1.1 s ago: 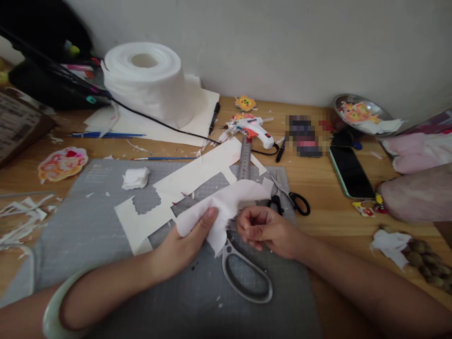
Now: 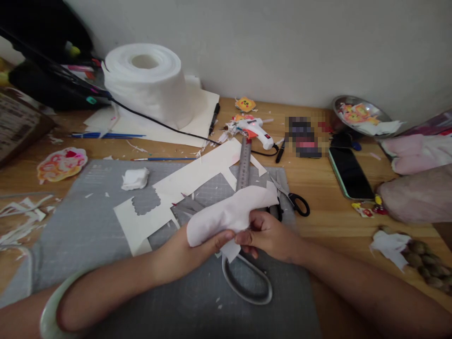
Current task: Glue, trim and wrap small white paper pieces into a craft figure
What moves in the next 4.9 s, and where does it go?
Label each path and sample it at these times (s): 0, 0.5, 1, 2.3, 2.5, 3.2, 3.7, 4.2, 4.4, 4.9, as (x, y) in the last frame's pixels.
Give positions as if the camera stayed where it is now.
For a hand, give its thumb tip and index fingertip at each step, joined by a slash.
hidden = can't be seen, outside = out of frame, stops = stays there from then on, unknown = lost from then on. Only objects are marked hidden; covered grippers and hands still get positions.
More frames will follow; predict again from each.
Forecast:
large white tissue sheet: (227, 214) (227, 214) (228, 215) (225, 214) (224, 213) (218, 205) (221, 229) (230, 228) (225, 214) (222, 217)
right hand: (233, 240)/(238, 239) (236, 243)/(237, 235) (237, 242)/(236, 235) (238, 232)/(244, 232) (237, 221)/(241, 228) (238, 230)/(245, 234) (233, 228)/(239, 236) (250, 251)/(245, 243) (243, 224)/(247, 228) (236, 240)/(244, 241)

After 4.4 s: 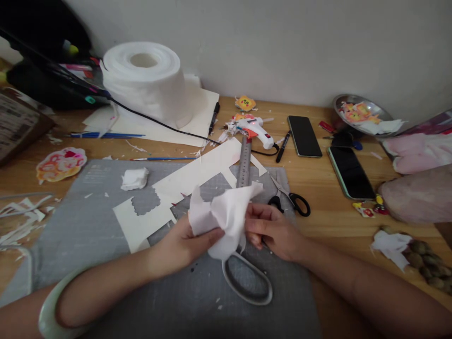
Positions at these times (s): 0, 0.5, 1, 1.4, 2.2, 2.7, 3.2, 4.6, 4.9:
large white tissue sheet: (225, 215) (222, 217) (221, 213) (224, 219) (222, 215) (226, 221) stops
left hand: (227, 232)/(230, 226) (234, 236)/(228, 232) (228, 227)/(222, 227) (232, 234)/(231, 231) (229, 229)/(228, 193) (227, 227)/(228, 231) (228, 232)/(237, 220) (231, 235)/(236, 235) (229, 234)/(233, 232)
right hand: (243, 225)/(247, 229) (236, 240)/(244, 241) (248, 228)/(250, 228) (237, 237)/(243, 240) (240, 228)/(247, 233) (236, 235)/(245, 240) (233, 238)/(229, 234) (233, 244)/(240, 243) (238, 238)/(249, 240)

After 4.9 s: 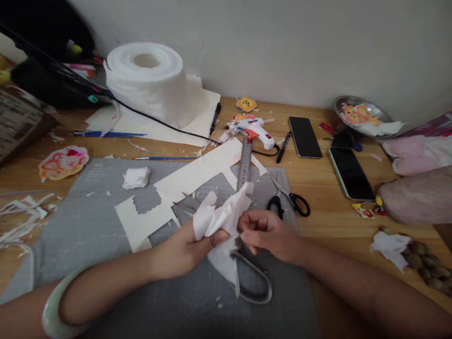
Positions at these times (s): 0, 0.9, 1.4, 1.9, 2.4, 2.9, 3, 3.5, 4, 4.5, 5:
large white tissue sheet: (225, 222) (226, 225) (225, 229) (225, 228) (227, 231) (222, 219) (224, 223) (226, 230) (222, 219) (227, 233) (226, 221)
left hand: (230, 233)/(233, 231) (230, 240)/(236, 239) (233, 244)/(247, 247) (233, 239)/(235, 233) (233, 239)/(233, 243) (229, 221)/(229, 220) (234, 233)/(235, 229) (234, 245)/(235, 237) (229, 227)/(231, 221) (234, 248)/(234, 243) (231, 237)/(234, 228)
right hand: (239, 237)/(250, 239) (230, 242)/(239, 243) (246, 248)/(250, 251) (233, 246)/(238, 240) (249, 243)/(250, 246) (238, 232)/(243, 236) (234, 229)/(238, 233) (236, 242)/(239, 248) (235, 236)/(237, 234) (243, 249)/(242, 256) (233, 244)/(236, 239)

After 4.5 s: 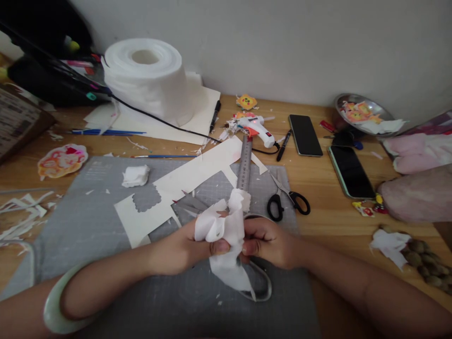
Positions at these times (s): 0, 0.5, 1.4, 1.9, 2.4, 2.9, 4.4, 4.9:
large white tissue sheet: (227, 231) (226, 219) (227, 228) (225, 227) (229, 222) (226, 231) (213, 199) (226, 204)
small scalloped white paper cutout: hidden hidden hidden hidden hidden hidden (238, 200) (248, 264)
left hand: (233, 246)/(234, 240) (231, 235)/(234, 226) (230, 242)/(229, 239) (228, 236)/(233, 237) (229, 238)/(240, 219) (224, 229)/(235, 208) (216, 199)/(211, 182) (210, 200)/(197, 176)
right hand: (243, 247)/(242, 254) (232, 242)/(236, 237) (234, 248)/(240, 249) (250, 251)/(250, 253) (235, 238)/(228, 237) (247, 240)/(246, 245) (243, 210)/(241, 214) (265, 279)/(257, 269)

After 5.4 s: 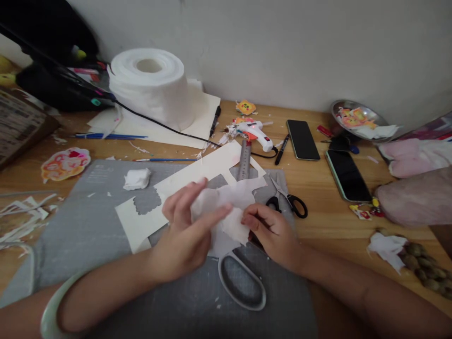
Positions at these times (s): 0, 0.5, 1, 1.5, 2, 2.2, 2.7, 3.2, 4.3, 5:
small scalloped white paper cutout: (235, 226) (238, 238) (235, 228) (232, 227) (233, 239) (233, 239) (232, 240) (234, 239) (217, 251) (221, 253)
left hand: (208, 224)/(228, 209) (220, 237)/(237, 236) (216, 234)/(236, 228) (230, 241)/(237, 213) (227, 229)/(230, 232) (225, 225)/(230, 227) (223, 228)/(229, 237) (225, 226)/(228, 236) (218, 233)/(227, 244) (216, 236)/(231, 244)
right hand: (243, 218)/(243, 228) (242, 223)/(241, 232) (244, 220)/(243, 230) (245, 222)/(242, 232) (241, 226)/(239, 236) (242, 226)/(242, 236) (243, 223)/(241, 234) (240, 236)/(234, 241) (234, 247)/(230, 244) (243, 241)/(241, 234)

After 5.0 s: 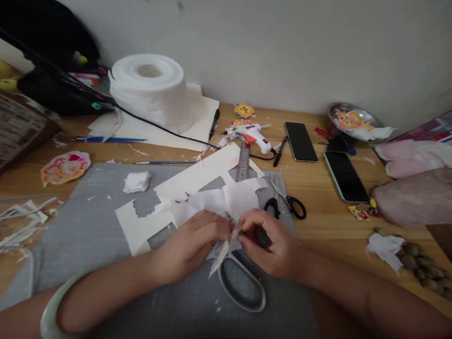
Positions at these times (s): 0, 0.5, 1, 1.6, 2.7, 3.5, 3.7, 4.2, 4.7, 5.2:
large white tissue sheet: (226, 202) (226, 202) (226, 202) (226, 202) (224, 203) (224, 203) (223, 202) (225, 207) (228, 211) (225, 209)
small scalloped white paper cutout: (221, 254) (218, 252) (216, 252) (213, 260) (209, 260) hidden hidden hidden hidden hidden
left hand: (215, 237)/(230, 245) (216, 236)/(230, 244) (222, 230)/(227, 234) (227, 241)/(222, 244) (218, 228)/(223, 230) (221, 228)/(228, 221) (221, 227)/(228, 220) (221, 226)/(226, 220) (226, 228)/(228, 228) (224, 234)/(231, 238)
right hand: (243, 242)/(240, 235) (240, 245)/(230, 244) (235, 251)/(224, 248) (240, 258)/(224, 257) (235, 228)/(234, 221) (236, 228)/(241, 232) (233, 230)/(228, 221) (239, 220)/(236, 226) (241, 226)/(240, 234) (238, 235)/(231, 224)

